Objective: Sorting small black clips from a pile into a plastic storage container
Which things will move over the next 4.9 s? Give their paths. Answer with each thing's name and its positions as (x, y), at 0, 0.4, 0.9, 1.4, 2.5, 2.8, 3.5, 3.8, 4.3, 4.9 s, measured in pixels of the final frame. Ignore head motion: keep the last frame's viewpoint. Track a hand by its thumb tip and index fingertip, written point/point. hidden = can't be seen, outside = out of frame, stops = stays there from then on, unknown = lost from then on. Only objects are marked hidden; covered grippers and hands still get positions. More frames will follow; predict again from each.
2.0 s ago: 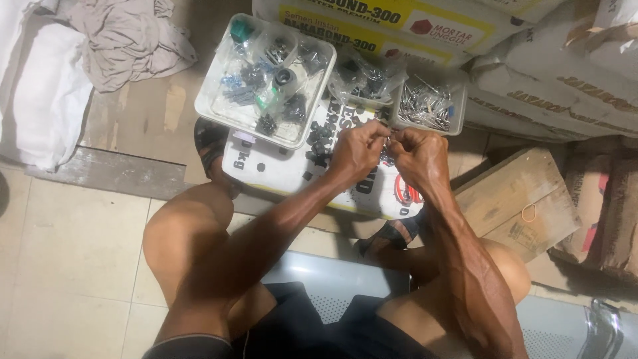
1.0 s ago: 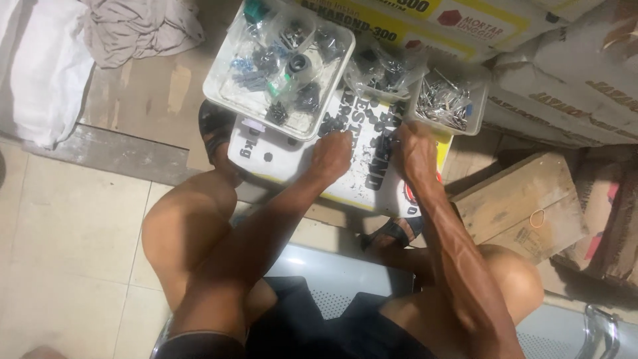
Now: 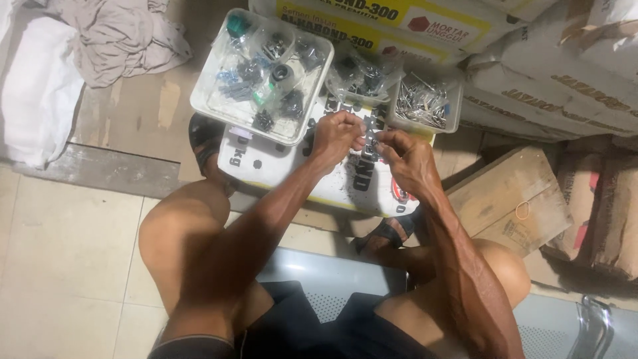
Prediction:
left hand: (363, 128)/(362, 124) (363, 128)/(363, 122) (370, 135)/(374, 132) (356, 151)/(360, 149) (369, 146)/(365, 146) (378, 135)/(379, 133) (348, 148)/(349, 148) (351, 148)/(350, 149) (358, 154)/(356, 152) (363, 155)/(362, 154)
right hand: (381, 147)/(375, 136) (376, 143)/(369, 133) (386, 143)/(390, 140) (393, 149)/(390, 140) (407, 171)/(407, 158) (387, 160)/(385, 152) (398, 161)/(397, 156) (405, 156)/(402, 151) (407, 163)/(412, 162) (403, 153)/(403, 163)

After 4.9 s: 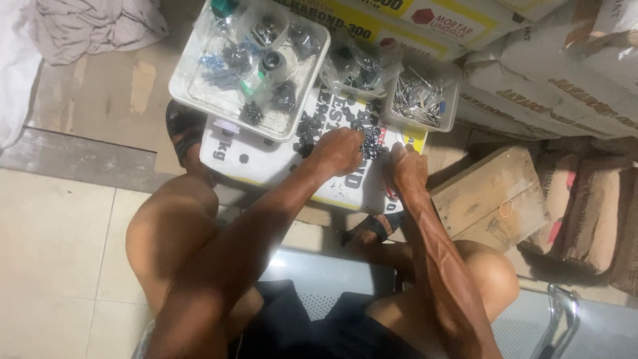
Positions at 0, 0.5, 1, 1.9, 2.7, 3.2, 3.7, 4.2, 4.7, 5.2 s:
small black and metal clip: hidden (383, 135) (396, 138) (386, 139) (384, 136) hidden hidden hidden hidden hidden
small black and metal clip: hidden hidden hidden hidden hidden hidden (389, 138) (384, 121) (382, 127) (393, 117)
left hand: (358, 152)/(356, 151) (377, 132)/(380, 145) (393, 140)/(392, 147) (373, 148)/(372, 160) (374, 128)/(373, 134) (343, 145)/(339, 143) (392, 149)/(379, 142) (379, 132)/(384, 120) (373, 134)/(368, 145) (384, 119)/(373, 107)
right hand: (397, 150)/(396, 160) (406, 144)/(407, 135) (418, 121)/(421, 112) (392, 146)/(392, 138) (386, 147)/(390, 138) (391, 163)/(392, 161) (380, 163)/(378, 143) (405, 140)/(400, 128) (400, 132)/(400, 125) (398, 123)/(401, 116)

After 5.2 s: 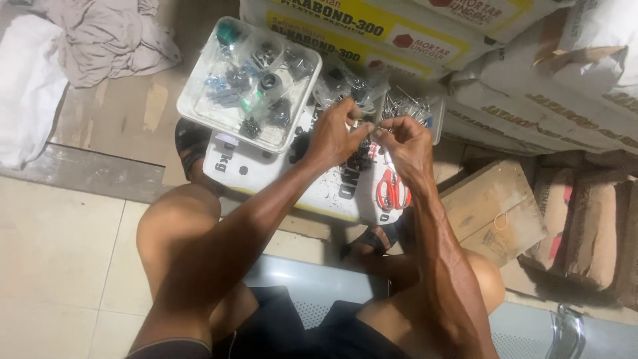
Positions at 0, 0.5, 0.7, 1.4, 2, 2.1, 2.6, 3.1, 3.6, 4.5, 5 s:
small black and metal clip: hidden hidden hidden hidden (372, 140) (370, 142) (361, 147) (369, 152) hidden hidden hidden
left hand: (368, 129)/(358, 119) (336, 151)/(335, 148) (344, 150)/(341, 150) (342, 154)/(342, 153) (362, 148)/(363, 151) (362, 150)/(364, 154) (356, 148)/(351, 152) (364, 147)/(361, 150) (336, 148)/(337, 138) (368, 149)/(374, 136) (370, 139)/(367, 146)
right hand: (380, 132)/(382, 126) (383, 157)/(384, 151) (382, 167)/(380, 159) (381, 172)/(373, 165) (380, 142)/(380, 133) (379, 145)/(378, 136) (363, 154)/(362, 147) (369, 160)/(372, 153) (383, 174)/(387, 166) (379, 154)/(377, 148) (385, 141)/(382, 139)

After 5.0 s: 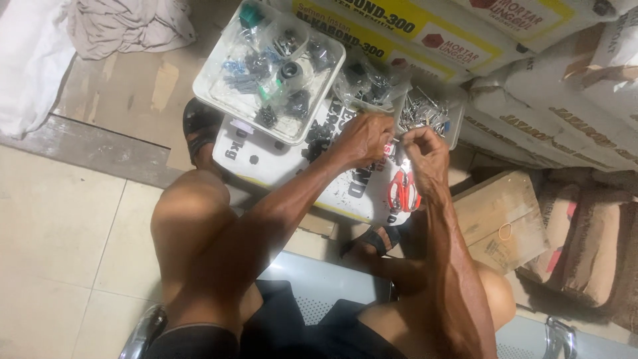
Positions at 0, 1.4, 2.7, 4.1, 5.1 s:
left hand: (388, 138)/(383, 144) (352, 144)/(351, 148) (370, 157)/(368, 160) (351, 141)/(350, 144) (376, 141)/(377, 148)
right hand: (405, 141)/(401, 138) (389, 160)/(390, 155) (393, 148)/(389, 140) (377, 167)/(377, 160) (389, 151)/(391, 140)

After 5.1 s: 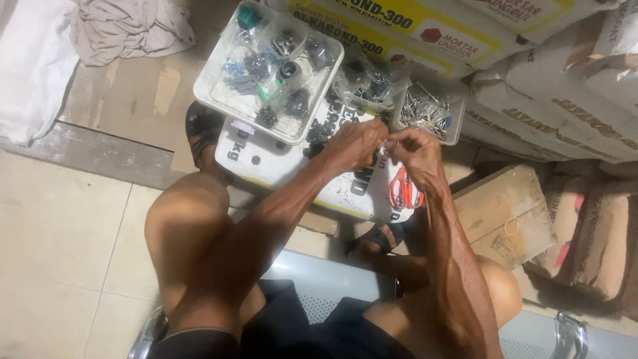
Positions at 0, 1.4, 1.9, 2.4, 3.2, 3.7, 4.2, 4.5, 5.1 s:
small black and metal clip: hidden hidden (392, 147) (377, 146) (374, 144) (375, 145) (392, 152) hidden hidden
left hand: (377, 138)/(378, 145) (356, 146)/(352, 148) (373, 148)/(384, 142) (368, 149)/(366, 152) (364, 144)/(360, 147) (370, 141)/(371, 139) (387, 143)/(378, 135) (356, 147)/(355, 152) (376, 148)/(369, 143)
right hand: (390, 148)/(391, 137) (373, 149)/(380, 147) (399, 141)/(399, 138) (386, 144)/(382, 139) (373, 151)/(379, 136) (380, 147)/(381, 137) (403, 163)/(404, 150) (394, 161)/(397, 156) (375, 157)/(378, 158)

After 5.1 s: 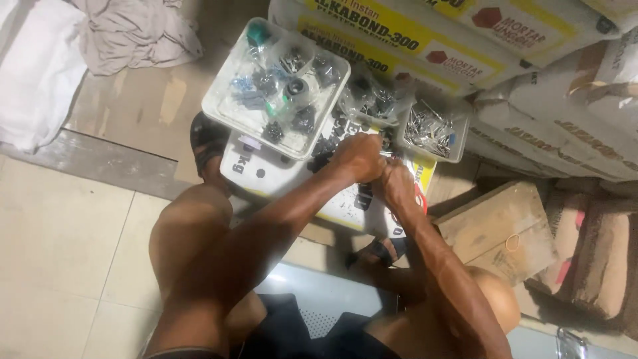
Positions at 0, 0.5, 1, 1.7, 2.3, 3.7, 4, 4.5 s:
left hand: (381, 165)/(374, 160) (378, 161)/(378, 164) (381, 153)/(382, 158) (357, 157)/(354, 161) (377, 142)/(372, 144) (395, 139)/(393, 138) (388, 143)/(385, 146) (356, 162)/(355, 160)
right hand: (379, 172)/(381, 173) (400, 166)/(397, 152) (392, 159)/(394, 150) (396, 171)/(399, 165) (363, 177)/(372, 178) (401, 149)/(403, 140) (393, 155)/(398, 149) (389, 167)/(392, 163)

